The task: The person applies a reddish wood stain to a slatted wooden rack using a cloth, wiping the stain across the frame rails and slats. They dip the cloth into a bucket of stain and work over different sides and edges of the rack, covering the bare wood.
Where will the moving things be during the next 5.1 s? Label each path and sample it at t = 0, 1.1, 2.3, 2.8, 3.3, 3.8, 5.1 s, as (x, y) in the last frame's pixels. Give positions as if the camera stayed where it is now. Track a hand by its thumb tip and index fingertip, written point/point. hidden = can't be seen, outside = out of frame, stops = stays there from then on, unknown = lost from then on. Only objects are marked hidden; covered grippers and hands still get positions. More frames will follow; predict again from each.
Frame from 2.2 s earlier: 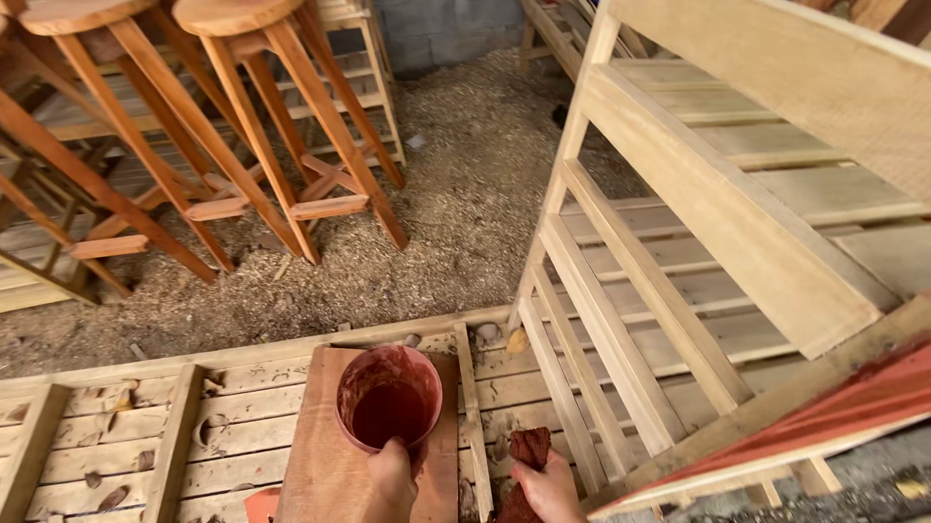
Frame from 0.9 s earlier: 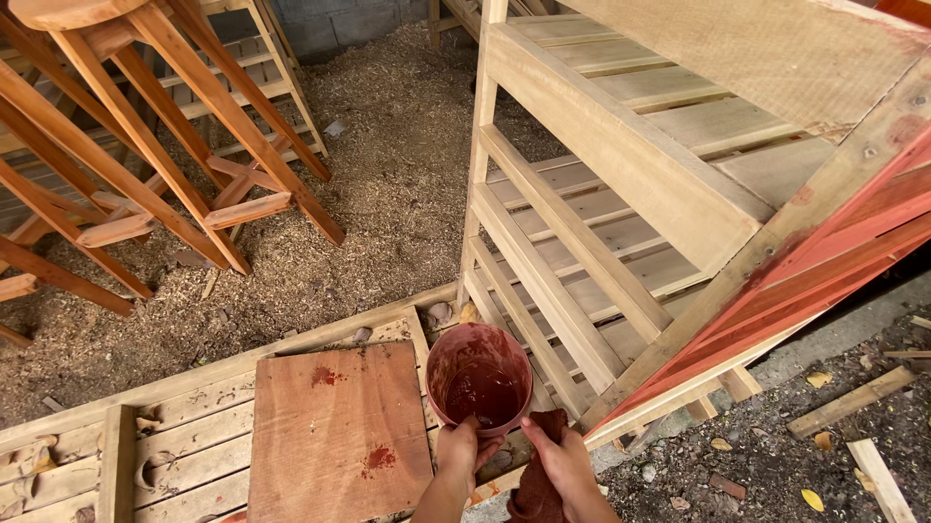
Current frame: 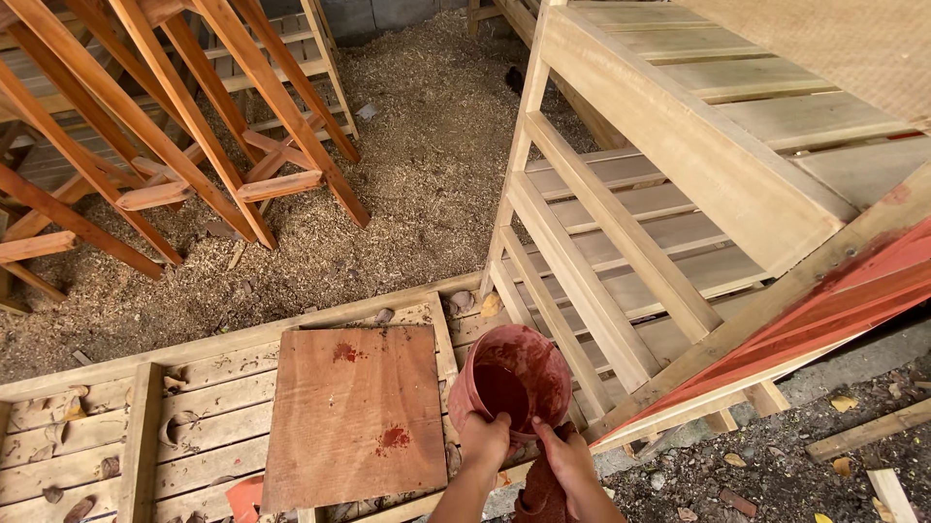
red stain bucket: (512, 382) (287, 381) (158, 502) stops
reddish-brown staining cloth: (543, 487) (327, 474) (312, 497) (389, 478) (401, 509) (433, 508) (461, 490)
square plywood board: (356, 414) (356, 414) (286, 401) (318, 394) (317, 387) (335, 384) (374, 425)
left hand: (506, 412)/(504, 418) (257, 430)/(276, 427) (276, 483)/(285, 482) (324, 469)/(320, 462) (299, 443)/(300, 446) (314, 455)/(315, 458) (363, 503)/(355, 505)
right hand: (538, 421)/(548, 443) (293, 399)/(310, 412) (291, 454)/(297, 464) (374, 436)/(379, 440) (379, 462)/(381, 467) (416, 465)/(420, 472) (438, 476)/(439, 479)

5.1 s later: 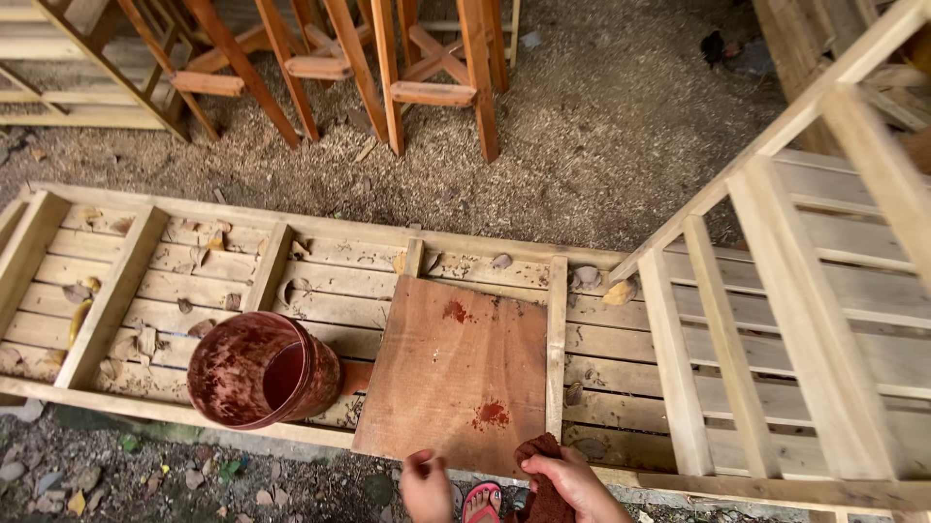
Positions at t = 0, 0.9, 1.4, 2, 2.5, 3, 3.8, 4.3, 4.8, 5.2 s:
reddish-brown staining cloth: (544, 487) outside (901, 501) outside outside outside outside outside outside outside
left hand: (440, 448)/(430, 445) outside (824, 515)/(821, 509) outside/(770, 518) outside/(705, 506) outside/(704, 515) outside outside outside outside
right hand: (525, 461)/(523, 463) outside outside outside outside outside/(782, 506) outside outside outside outside

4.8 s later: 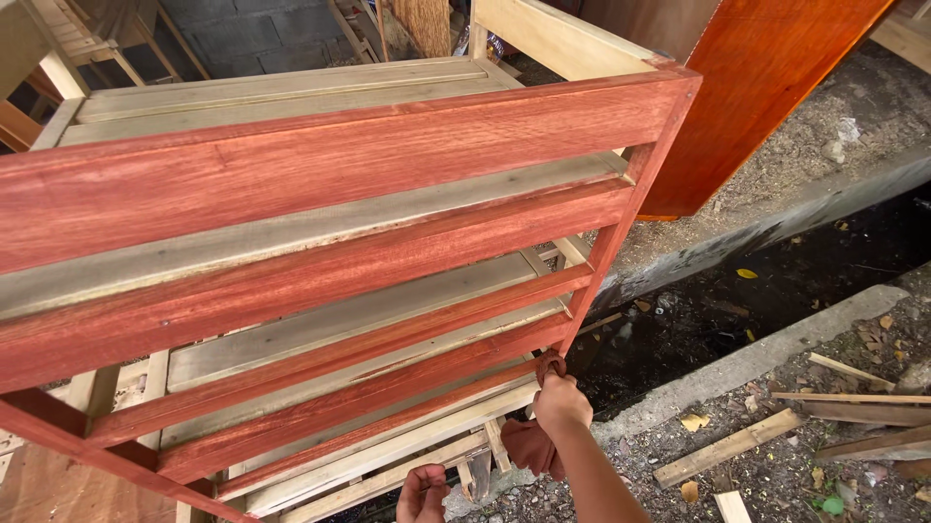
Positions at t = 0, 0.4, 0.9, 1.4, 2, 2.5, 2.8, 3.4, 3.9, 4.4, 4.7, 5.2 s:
reddish-brown staining cloth: (538, 429) (509, 436) (436, 454) (438, 475) (406, 486) (474, 493) (518, 445) (461, 432) (570, 386) (414, 446) (289, 500) (446, 443)
left hand: (442, 477)/(443, 464) (449, 471)/(447, 448) (468, 506)/(441, 449) (443, 511)/(417, 472) (374, 483)/(355, 474) (447, 448)/(411, 452) (452, 448)/(430, 422) (375, 495)/(360, 476) (355, 494)/(339, 479) (272, 511)/(254, 499) outside outside
right hand: (539, 396)/(549, 381) (508, 428)/(512, 419) (432, 474)/(422, 456) (455, 451)/(450, 433) (471, 459)/(458, 454) (498, 443)/(458, 445) (516, 435)/(519, 428) (455, 422)/(476, 407) (567, 380)/(579, 384) (396, 438)/(433, 425) (276, 481)/(315, 462) (422, 435)/(456, 436)

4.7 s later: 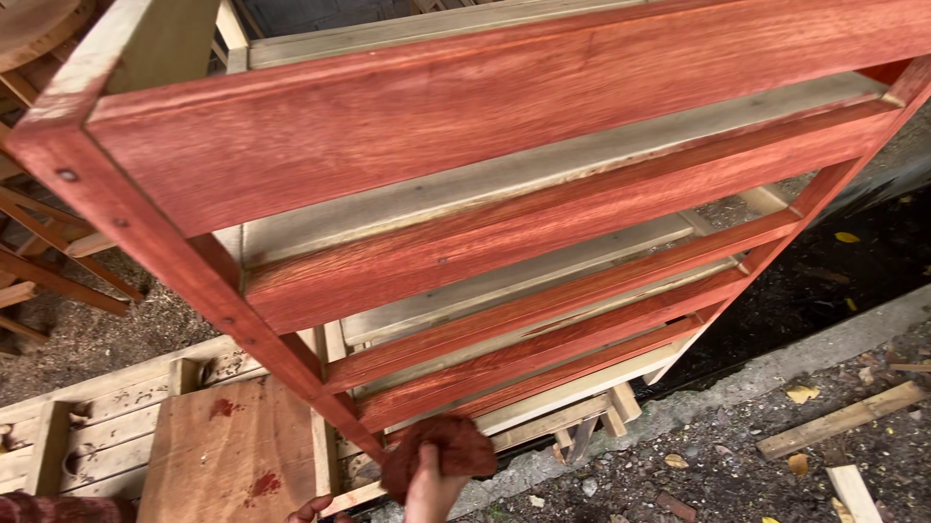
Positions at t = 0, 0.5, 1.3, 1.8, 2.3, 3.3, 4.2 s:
reddish-brown staining cloth: (438, 453) (586, 404) (456, 465) (463, 473) (468, 459) (466, 481) (465, 475)
left hand: (342, 492)/(325, 484) (347, 489)/(335, 475) (325, 489)/(312, 469) (318, 497)/(303, 476) (337, 488)/(324, 465) (427, 475)/(433, 475) (444, 477)/(443, 463)
right hand: (424, 435)/(455, 418) (564, 396)/(593, 398) (434, 453)/(451, 443) (434, 460)/(452, 452) (445, 458)/(465, 445) (503, 456)/(505, 473) (458, 452)/(492, 419)

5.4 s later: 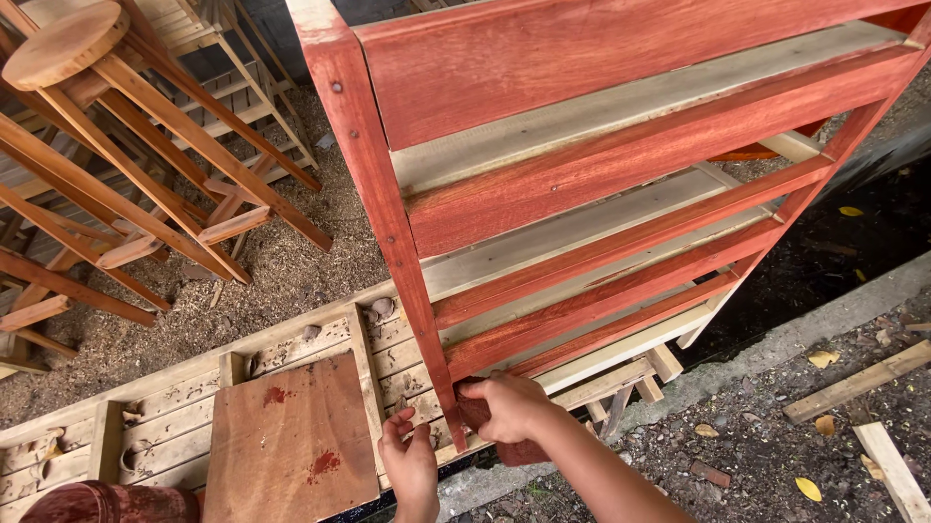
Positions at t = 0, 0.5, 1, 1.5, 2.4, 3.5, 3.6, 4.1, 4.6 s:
reddish-brown staining cloth: (492, 421) (546, 382) (551, 393) (488, 450) (478, 437) (480, 472) (472, 480) (483, 466) (561, 436)
left hand: (423, 426)/(413, 410) (420, 419)/(410, 403) (434, 423)/(426, 408) (428, 466)/(414, 448) (426, 473)/(417, 458) (416, 464)/(409, 447) stops
right hand: (492, 438)/(466, 390) (508, 411)/(474, 403) (522, 410)/(473, 387) (493, 474)/(474, 423) (487, 454)/(471, 417) (456, 473)/(457, 427) (462, 482)/(459, 427) (459, 477)/(459, 425) (545, 463)/(500, 410)

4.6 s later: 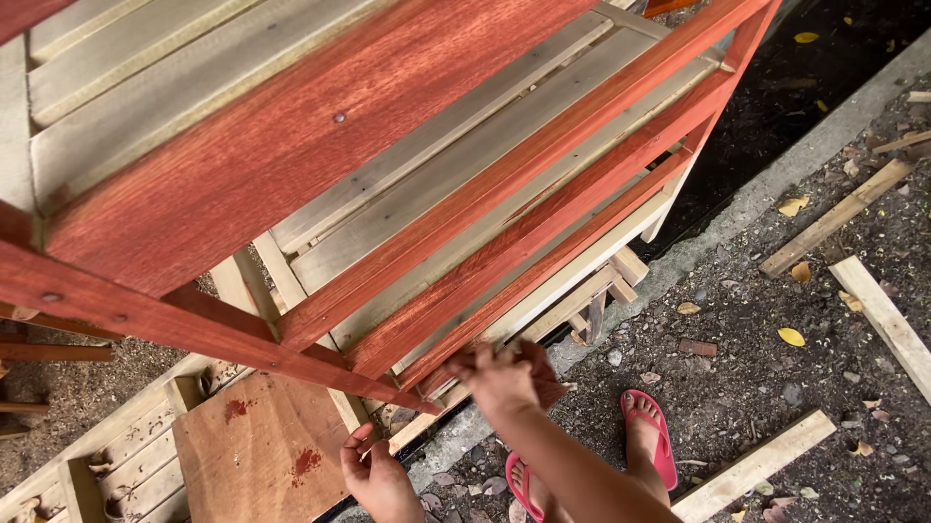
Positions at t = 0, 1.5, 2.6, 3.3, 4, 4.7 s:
reddish-brown staining cloth: (527, 370) (540, 375) (491, 396) (574, 283) (535, 328) (666, 302)
left hand: (379, 439)/(367, 429) (445, 429)/(438, 410) (441, 431)/(432, 421) (470, 424)/(458, 409) (464, 410)/(451, 396) (568, 352)/(562, 336)
right hand: (514, 404)/(457, 361) (518, 390)/(466, 358) (483, 371)/(464, 348) (570, 309)/(588, 291) (514, 328)/(521, 312) (672, 273)/(672, 224)

